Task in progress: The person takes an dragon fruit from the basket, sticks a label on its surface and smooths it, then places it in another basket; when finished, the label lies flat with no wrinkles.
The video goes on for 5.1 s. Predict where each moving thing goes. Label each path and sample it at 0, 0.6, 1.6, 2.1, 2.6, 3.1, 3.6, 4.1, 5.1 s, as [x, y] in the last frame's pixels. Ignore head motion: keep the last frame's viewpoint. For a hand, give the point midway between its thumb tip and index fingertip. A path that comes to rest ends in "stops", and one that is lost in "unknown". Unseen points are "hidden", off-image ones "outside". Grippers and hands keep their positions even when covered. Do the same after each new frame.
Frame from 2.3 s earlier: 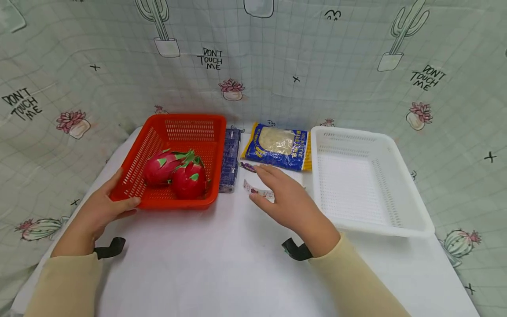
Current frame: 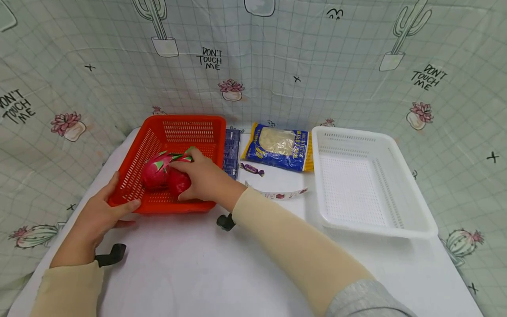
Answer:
red dragon fruit with green tips: [180, 180] [213, 168] [254, 216] [249, 226] [256, 222] [256, 210] [256, 209] [258, 210] [281, 206]
left hand: [134, 184] [133, 184] [133, 184] [132, 183] [132, 184] [132, 183] [133, 184] [135, 185] [281, 171]
right hand: [177, 181] [206, 171] [250, 229] [248, 243] [251, 236] [251, 220] [250, 219] [251, 218] [247, 235]

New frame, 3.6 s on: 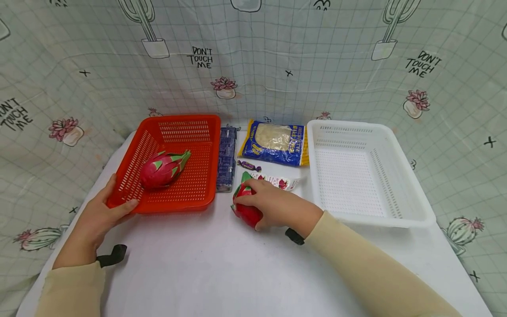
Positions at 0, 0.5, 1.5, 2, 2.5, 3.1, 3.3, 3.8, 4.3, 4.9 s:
red dragon fruit with green tips: [248, 204] [250, 204] [262, 200] stops
white label backing strip: [274, 182] [274, 182] [274, 182] [277, 182] [286, 160] [270, 146] [267, 160] [275, 174] [273, 179] [269, 168]
white dragon fruit sticker label: hidden hidden [288, 184] [287, 184] [299, 159] [281, 136] [276, 146] [283, 166] [282, 171] [278, 171]
left hand: [131, 185] [133, 185] [276, 166] [290, 188] [287, 162] [277, 142] [273, 145] [280, 164] [281, 168] [273, 161]
right hand: [247, 215] [248, 214] [242, 230] [241, 238] [246, 234] [285, 171] [299, 149] [293, 153] [295, 158] [298, 160]

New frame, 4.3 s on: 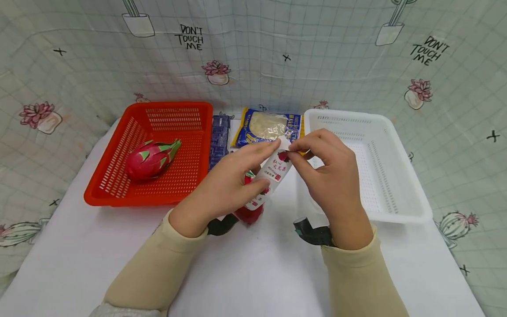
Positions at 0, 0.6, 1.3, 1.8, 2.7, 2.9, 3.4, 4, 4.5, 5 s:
red dragon fruit with green tips: [249, 206] [249, 206] [249, 206] [249, 206] [249, 206] [249, 206] [249, 206] [252, 198] [266, 195] [264, 195]
white label backing strip: [268, 173] [265, 162] [264, 153] [285, 154] [274, 163] [272, 165] [256, 162] stops
white dragon fruit sticker label: [277, 166] [272, 165] [304, 145] [313, 141] [313, 141] [313, 141] [310, 143] [307, 150] [310, 155] [276, 186]
left hand: [277, 162] [268, 154] [265, 152] [287, 150] [282, 159] [281, 155] [267, 133] [248, 197] [267, 191] [272, 193]
right hand: [292, 151] [294, 154] [325, 141] [337, 138] [338, 140] [336, 139] [332, 141] [325, 145] [322, 145] [280, 178]

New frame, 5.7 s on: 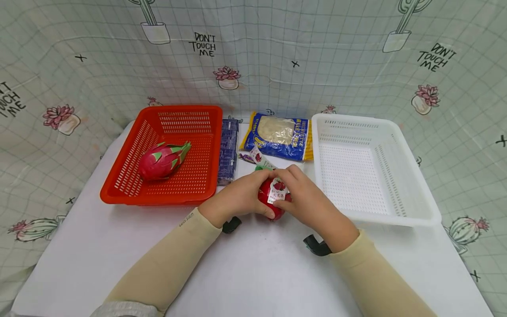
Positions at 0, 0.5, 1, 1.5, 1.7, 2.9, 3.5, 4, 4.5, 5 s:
red dragon fruit with green tips: [273, 195] [273, 195] [271, 196] [268, 197] [268, 197] [268, 197] [268, 198] [269, 197] [257, 200] [258, 201]
white dragon fruit sticker label: [277, 190] [278, 189] [274, 193] [269, 194] [269, 194] [269, 194] [269, 194] [271, 194] [258, 198] [259, 198]
left hand: [279, 194] [279, 195] [276, 195] [272, 197] [271, 197] [272, 197] [272, 197] [272, 196] [250, 176] [249, 175]
right hand: [274, 190] [273, 184] [274, 184] [272, 180] [273, 179] [270, 184] [270, 183] [270, 183] [253, 188] [252, 195]

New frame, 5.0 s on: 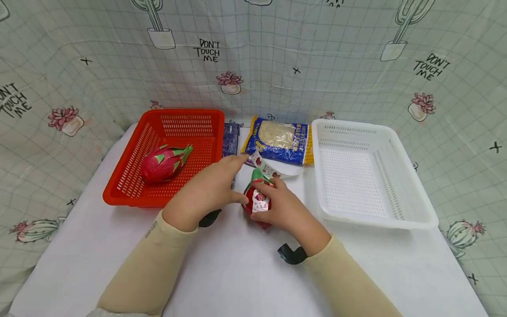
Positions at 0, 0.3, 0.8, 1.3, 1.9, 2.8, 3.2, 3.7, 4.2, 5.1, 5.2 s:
red dragon fruit with green tips: [259, 203] [278, 196] [360, 175] [386, 175] [378, 186] [372, 192] [373, 193] [373, 193] [373, 195] [369, 195] [367, 195]
white dragon fruit sticker label: [261, 201] [282, 200] [367, 180] [389, 174] [375, 180] [370, 189] [370, 194] [370, 197] [373, 200] [364, 197] [360, 198]
left hand: [251, 178] [266, 175] [313, 191] [332, 196] [330, 193] stops
right hand: [253, 198] [274, 197] [352, 180] [377, 175] [367, 187] [363, 192] [362, 195] [362, 195] [364, 198] [361, 192] [360, 191]

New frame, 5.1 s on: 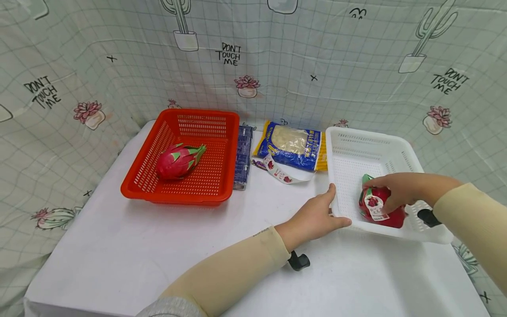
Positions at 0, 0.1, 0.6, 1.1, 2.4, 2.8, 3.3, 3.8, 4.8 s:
pink dragon fruit with green tips: [177, 162] [177, 162] [177, 162] [177, 162] [177, 162] [177, 162] [170, 163] [171, 165] [190, 174]
left hand: [341, 199] [341, 200] [341, 200] [340, 198] [144, 176] stops
right hand: [373, 201] [372, 201] [370, 203] [370, 200] [284, 214] [242, 190] [181, 167] [171, 164] [182, 180]

